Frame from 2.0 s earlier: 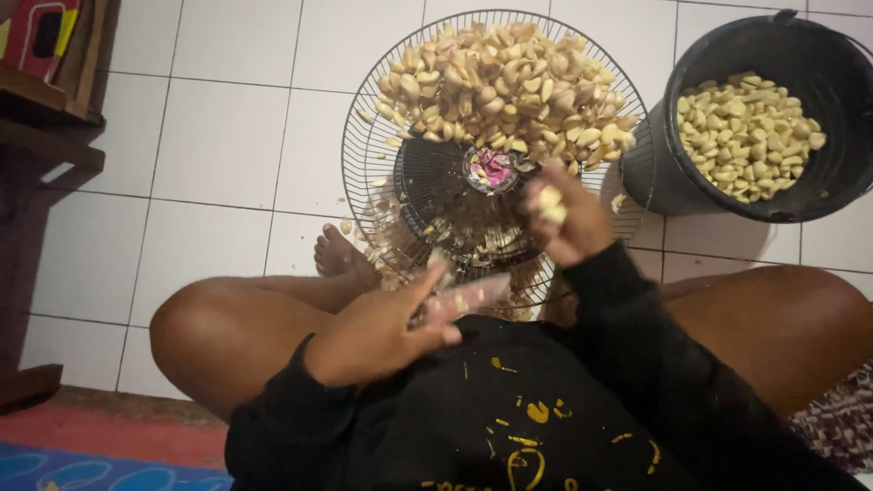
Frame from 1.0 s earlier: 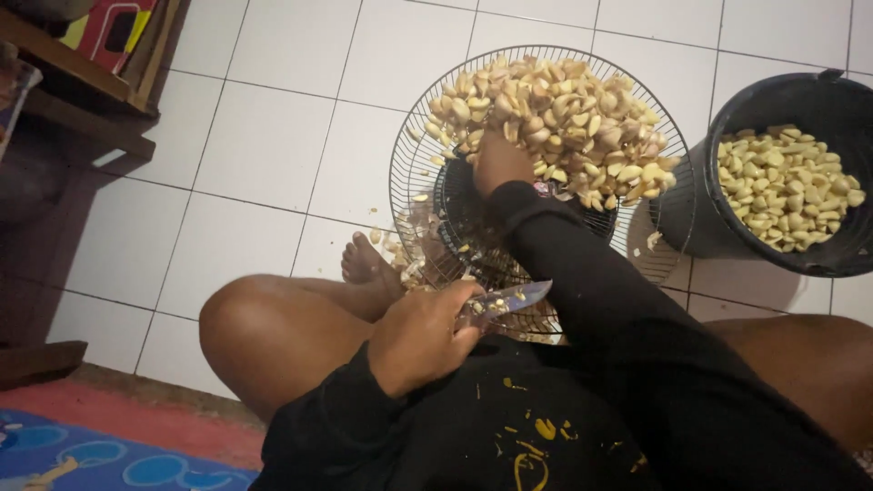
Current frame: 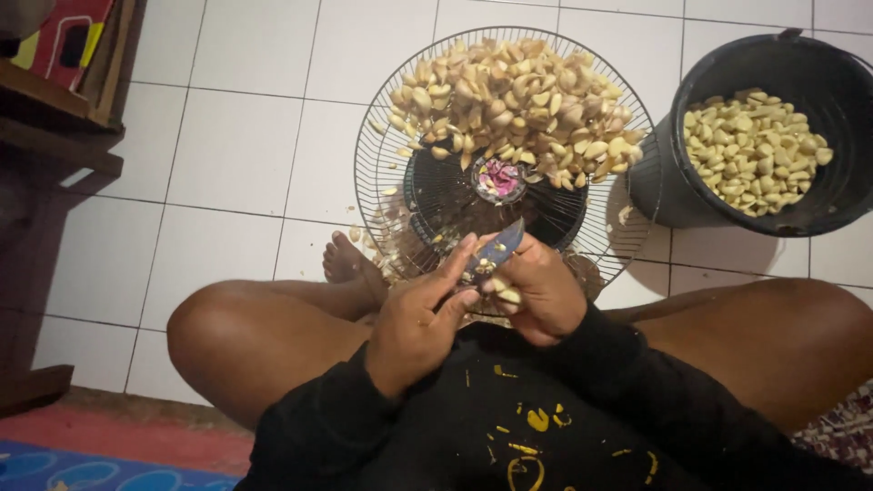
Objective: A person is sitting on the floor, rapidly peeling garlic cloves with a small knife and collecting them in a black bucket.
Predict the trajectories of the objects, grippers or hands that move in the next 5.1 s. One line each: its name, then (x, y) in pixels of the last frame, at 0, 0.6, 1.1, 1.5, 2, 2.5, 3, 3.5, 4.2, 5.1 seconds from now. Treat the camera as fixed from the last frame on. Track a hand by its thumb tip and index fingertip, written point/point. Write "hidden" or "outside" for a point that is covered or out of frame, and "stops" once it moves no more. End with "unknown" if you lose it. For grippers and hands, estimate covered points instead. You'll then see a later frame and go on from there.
small knife: (483, 263) (472, 265) (477, 324) (443, 303) (442, 300) (422, 273) (419, 274) (415, 269) (420, 270) (425, 280)
handful of peeled garlic cloves: (502, 291) (511, 263) (519, 257) (546, 221) (746, 141) hidden hidden hidden hidden hidden
bunch of unpeeled garlic cloves: (439, 104) (439, 104) (439, 104) (439, 104) (439, 104) (439, 104) (439, 104) (439, 104) (428, 102) (437, 157)
left hand: (473, 296)/(474, 241) (465, 291)/(470, 240) (451, 344)/(476, 288) (436, 333)/(429, 305) (432, 325)/(435, 303) (417, 296)/(407, 292) (418, 302)/(408, 289) (415, 295)/(405, 280) (415, 304)/(413, 284) (415, 307)/(411, 296)
right hand: (488, 254)/(483, 247) (486, 259)/(481, 248) (524, 219)/(498, 223) (558, 189)/(540, 184) (766, 129)/(767, 122) (770, 96)/(784, 88) (451, 272)/(454, 253) (420, 185)/(418, 159) (396, 112)/(414, 82) (449, 181)/(468, 136)

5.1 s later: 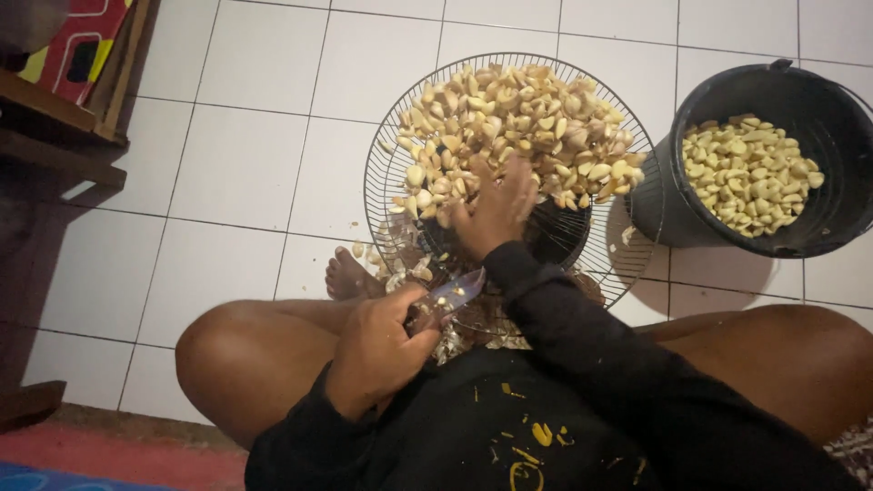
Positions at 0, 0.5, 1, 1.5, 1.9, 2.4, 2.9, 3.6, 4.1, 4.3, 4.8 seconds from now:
small knife: (438, 303) (437, 300) (439, 301) (438, 305) (435, 308) (439, 310) (444, 310) (446, 311) (424, 297) (405, 296) (388, 296)
bunch of unpeeled garlic cloves: (443, 175) (428, 187) (421, 208) (410, 218) (420, 224) (412, 219) (411, 222) (393, 233) (403, 230) (398, 230) (395, 226)
left hand: (428, 329)/(424, 318) (433, 332)/(430, 315) (431, 333)/(427, 314) (427, 338)/(425, 315) (419, 334)/(420, 324) (424, 334)/(422, 320) (426, 337)/(424, 324) (425, 337)/(428, 321) (419, 324)/(419, 309) (411, 315)/(407, 315) (401, 306)/(395, 310)
right hand: (455, 199)/(475, 155) (424, 211)/(441, 179) (438, 166)/(458, 133) (420, 224)/(431, 212) (425, 115)/(446, 87) (421, 152)/(426, 137) (401, 145)/(427, 117) (406, 193)/(410, 201) (402, 152)/(403, 139) (406, 161)/(404, 159) (366, 136)/(361, 139)

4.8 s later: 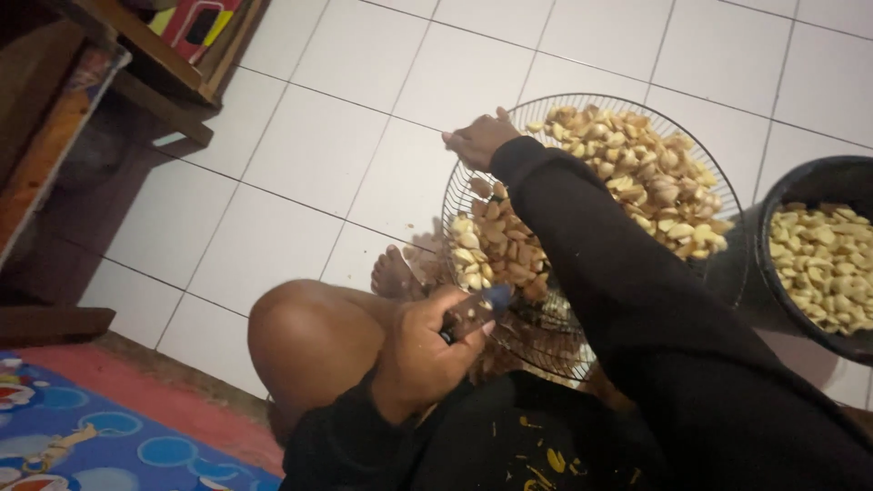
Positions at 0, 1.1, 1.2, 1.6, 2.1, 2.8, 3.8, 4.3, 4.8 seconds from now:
small knife: (472, 312) (472, 316) (470, 316) (480, 313) (481, 313) (482, 314) (488, 313) stops
bunch of unpeeled garlic cloves: (494, 245) (495, 254) (499, 248) (507, 244) (520, 245) (519, 249) (527, 259) (524, 253) (508, 246)
left hand: (483, 325)/(476, 327) (489, 335)/(480, 335) (488, 334)/(480, 327) (496, 336)/(492, 319) (497, 334)/(491, 326) (500, 334)/(493, 322) (514, 334)/(486, 345) (518, 334)/(491, 343) (519, 336)/(496, 337)
right hand: (457, 145)/(450, 146) (489, 196)/(498, 194) (487, 199)/(501, 207) (526, 209)/(541, 208) (542, 201)/(561, 179) (523, 244)/(532, 237) (563, 237)/(568, 222) (525, 224)/(532, 198) (519, 202)/(521, 191)

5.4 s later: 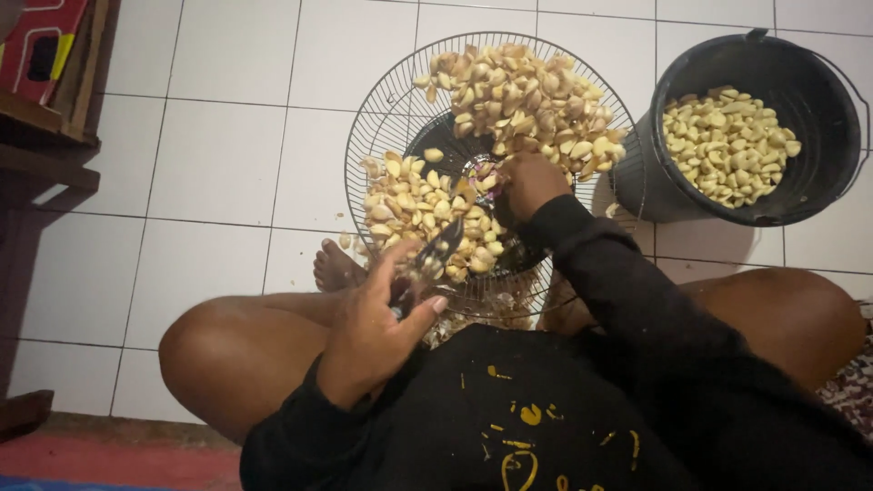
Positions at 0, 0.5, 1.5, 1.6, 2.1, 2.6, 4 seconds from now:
small knife: (424, 266) (440, 270) (482, 274) (484, 276) (461, 273) (499, 290) (464, 286)
single garlic clove: hidden (507, 199) (497, 267) (501, 265) (503, 266) (497, 260) (485, 271)
left hand: (444, 301)/(419, 243) (434, 295)/(415, 235) (468, 309)/(477, 256) (461, 308)/(477, 256) (455, 317)/(462, 244) (473, 333)/(496, 279) (463, 321)/(432, 233)
right hand: (506, 184)/(503, 174) (505, 198)/(501, 187) (496, 270)/(492, 256) (499, 264)/(478, 239) (506, 282)/(499, 246) (512, 268)/(508, 236) (497, 268)/(470, 250)

